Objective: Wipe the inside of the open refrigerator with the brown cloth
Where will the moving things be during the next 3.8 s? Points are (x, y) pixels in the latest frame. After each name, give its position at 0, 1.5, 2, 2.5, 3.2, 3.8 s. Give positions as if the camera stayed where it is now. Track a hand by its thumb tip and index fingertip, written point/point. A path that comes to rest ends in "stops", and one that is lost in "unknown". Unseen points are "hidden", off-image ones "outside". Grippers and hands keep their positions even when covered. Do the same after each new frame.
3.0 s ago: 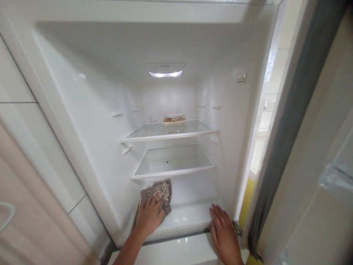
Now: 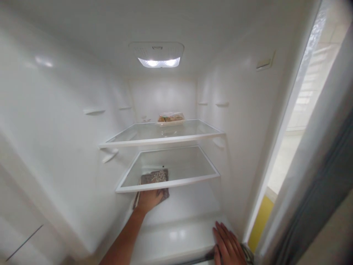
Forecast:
brown patterned cloth: (154, 185) (175, 175) (153, 179) (195, 178) (147, 192) (181, 200)
left hand: (161, 191)/(161, 183) (185, 183)/(181, 173) (164, 184)/(162, 176) (206, 185)/(203, 175) (156, 201)/(156, 189) (197, 213)/(193, 198)

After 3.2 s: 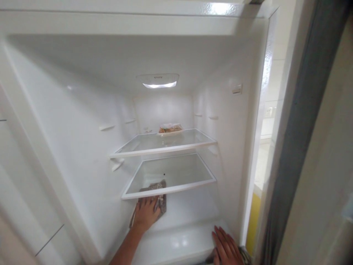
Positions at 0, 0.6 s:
brown patterned cloth: (150, 199) (183, 207)
left hand: (159, 208)/(159, 197) (197, 218)/(194, 204)

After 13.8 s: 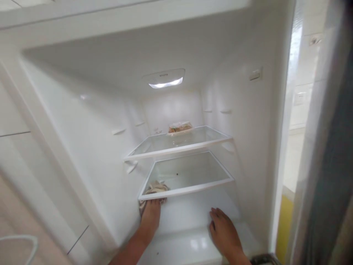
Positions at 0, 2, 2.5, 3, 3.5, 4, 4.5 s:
brown patterned cloth: hidden hidden (141, 230) (164, 232) (157, 207) (180, 181) (202, 178)
right hand: (215, 222)/(210, 213) (216, 223)/(210, 212) (215, 222)/(209, 213) (215, 220)/(208, 211) (221, 194)/(216, 180) (222, 197)/(216, 180) (224, 199)/(216, 180)

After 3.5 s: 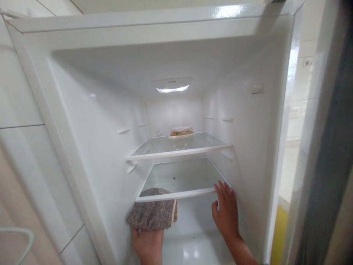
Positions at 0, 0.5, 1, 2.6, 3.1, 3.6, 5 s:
brown patterned cloth: (154, 210) (179, 185) (201, 183) hidden (209, 188) (169, 188) (165, 171)
left hand: (136, 222)/(138, 208) (169, 185)/(173, 176) (192, 181)/(199, 178) unknown

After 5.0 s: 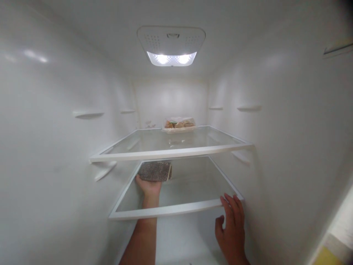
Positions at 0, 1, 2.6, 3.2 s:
brown patterned cloth: (155, 172) (158, 190) (139, 196) (168, 199)
left hand: (141, 172)/(145, 162) (140, 192)/(147, 181) (167, 222)/(157, 194) (131, 219)/(139, 199)
right hand: (224, 215)/(222, 198) (225, 219)/(221, 199) (227, 213)/(218, 195) (166, 213)/(166, 193)

